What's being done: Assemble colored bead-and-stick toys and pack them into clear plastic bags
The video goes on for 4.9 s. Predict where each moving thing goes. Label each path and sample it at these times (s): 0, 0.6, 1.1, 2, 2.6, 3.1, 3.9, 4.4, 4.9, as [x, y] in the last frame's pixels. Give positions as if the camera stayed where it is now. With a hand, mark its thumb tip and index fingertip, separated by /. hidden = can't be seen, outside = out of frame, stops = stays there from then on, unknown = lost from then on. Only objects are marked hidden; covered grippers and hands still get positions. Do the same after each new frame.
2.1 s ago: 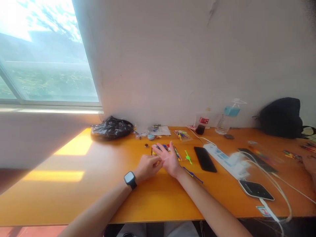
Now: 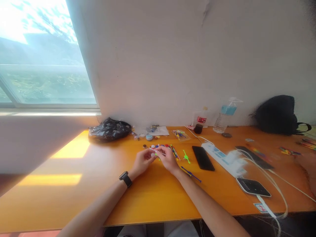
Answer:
left hand: [157, 155]/[157, 155] [158, 158]/[156, 160] [156, 162]/[156, 163] [156, 154]/[156, 152] [157, 154]/[157, 154] [157, 154]/[157, 155] [155, 152]/[155, 154] [156, 153]/[154, 149] [156, 154]/[155, 151]
right hand: [155, 151]/[155, 152] [155, 154]/[155, 154] [152, 156]/[152, 160] [156, 152]/[155, 152] [156, 153]/[155, 150] [155, 154]/[153, 153] [155, 154]/[153, 153] [155, 155]/[154, 154] [155, 158]/[154, 157]

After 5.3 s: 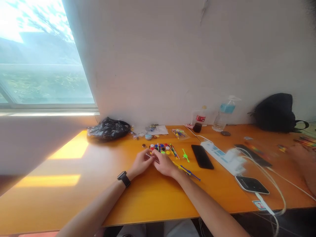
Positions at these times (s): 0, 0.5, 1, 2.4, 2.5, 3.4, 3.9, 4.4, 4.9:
left hand: [156, 157]/[156, 155] [156, 157]/[156, 156] [156, 157]/[155, 156] [156, 155]/[156, 155] [156, 156]/[156, 156] [155, 158]/[156, 158] [154, 153]/[154, 149] [155, 153]/[155, 152] [155, 155]/[155, 158]
right hand: [155, 161]/[152, 159] [154, 161]/[152, 159] [154, 161]/[152, 159] [153, 161]/[151, 158] [154, 162]/[151, 158] [154, 162]/[151, 160] [154, 155]/[152, 154] stops

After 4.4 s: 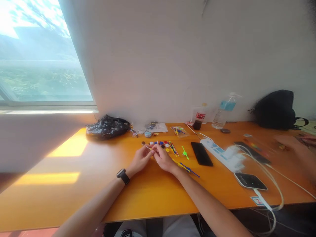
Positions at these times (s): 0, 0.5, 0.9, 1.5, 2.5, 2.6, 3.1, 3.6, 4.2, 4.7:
white toy stick with bead: [150, 149] [150, 149] [150, 150] [152, 151] [151, 142] [151, 144] [159, 140] [183, 151] [180, 161] [189, 160]
left hand: [155, 151]/[155, 150] [155, 152]/[154, 155] [156, 153]/[155, 157] [156, 154]/[154, 159] [152, 148]/[151, 149] [152, 148]/[151, 149] [154, 151]/[153, 148] [145, 146]/[146, 145] [143, 146]/[144, 141] [141, 149]/[145, 148]
right hand: [153, 152]/[152, 152] [154, 154]/[152, 153] [154, 155]/[152, 155] [155, 157]/[152, 156] [165, 139]/[163, 144] [163, 140]/[162, 144] [160, 140]/[159, 142] [185, 151]/[186, 154] [181, 164]/[179, 163] [173, 173]/[168, 163]

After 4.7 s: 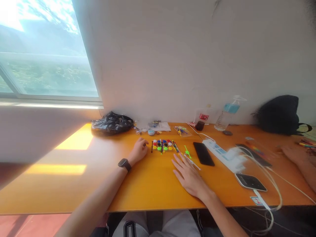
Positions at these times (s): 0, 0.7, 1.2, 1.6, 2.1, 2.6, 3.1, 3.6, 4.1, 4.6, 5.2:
black toy stick: [152, 147] [152, 147] [152, 146] [153, 143] [155, 140] [156, 145] [156, 147] [157, 144] [155, 147] [156, 148] [172, 169]
black bead: [147, 144] hidden hidden hidden [150, 143] [154, 146] [154, 147] [157, 144] [155, 144] [156, 148] [154, 163]
left hand: [145, 147]/[149, 145] [150, 148]/[152, 150] [151, 145]/[151, 148] [154, 142]/[155, 148] [153, 145]/[152, 142] [157, 147]/[157, 145] [157, 148]/[157, 147] [156, 146]/[156, 144] [153, 143]/[153, 144] [159, 152]/[158, 146] [153, 145]/[152, 143]
right hand: [176, 171]/[171, 161] [172, 144]/[168, 147] [158, 146]/[157, 150] [155, 147]/[153, 147] [159, 142]/[159, 145] [158, 145]/[157, 148] [158, 146]/[157, 148] [161, 142]/[158, 140] [167, 138]/[166, 153] [157, 146]/[156, 146] [174, 168]/[172, 170]

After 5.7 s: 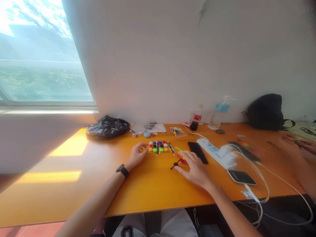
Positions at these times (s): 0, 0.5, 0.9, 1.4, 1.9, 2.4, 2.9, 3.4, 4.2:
black toy stick: [175, 165] [175, 166] [169, 177] [145, 179] stops
green bead-and-stick toy: [181, 155] [180, 158] [166, 167] [142, 171] [149, 169] stops
red bead-and-stick toy: [182, 161] [182, 164] [176, 167] [166, 172] [156, 176] stops
clear plastic bag: hidden hidden hidden hidden [137, 131] [136, 129] [138, 127] [158, 184] [155, 185]
left hand: [148, 149]/[148, 147] [148, 151]/[150, 148] [149, 150]/[150, 149] [149, 147]/[150, 147] [141, 143]/[143, 138] [140, 137]/[144, 134] [137, 121]/[135, 119] [138, 173]/[133, 150] [135, 169]/[133, 172]
right hand: [179, 164]/[178, 153] [176, 160]/[176, 154] [171, 170]/[166, 166] [145, 174]/[140, 167] [180, 182]/[176, 164] [195, 209]/[200, 190] [195, 212]/[197, 192] [173, 174]/[176, 149] [171, 171]/[169, 160]

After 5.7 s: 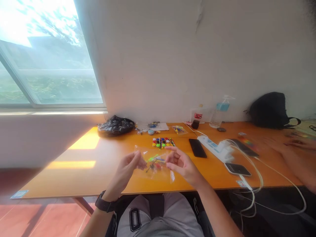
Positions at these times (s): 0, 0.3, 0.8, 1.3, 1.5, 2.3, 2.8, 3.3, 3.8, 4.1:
black toy stick: [149, 168] [149, 168] [149, 168] [149, 168] [149, 168] [149, 168] [149, 168] [156, 162] [163, 155] hidden
black bead: [152, 166] [152, 166] hidden hidden hidden hidden hidden hidden [164, 155] hidden
clear plastic bag: [156, 165] [157, 166] [159, 170] [159, 182] [155, 172] [155, 164] [143, 161] [143, 161] [149, 163] [149, 166]
left hand: [141, 153]/[143, 165] [144, 155]/[146, 161] [145, 156]/[145, 154] [158, 194]/[163, 165] [153, 179]/[156, 159] [149, 168]/[149, 155] [144, 160]/[139, 153] [144, 161]/[139, 152] [148, 166]/[146, 155] [149, 169]/[147, 157]
right hand: [168, 164]/[166, 149] [169, 165]/[166, 149] [170, 160]/[167, 159] [163, 167]/[158, 162] [169, 165]/[166, 156] [165, 161]/[162, 164] [157, 170]/[148, 165] [159, 163]/[155, 163] [169, 155]/[167, 154] [159, 163]/[155, 157]

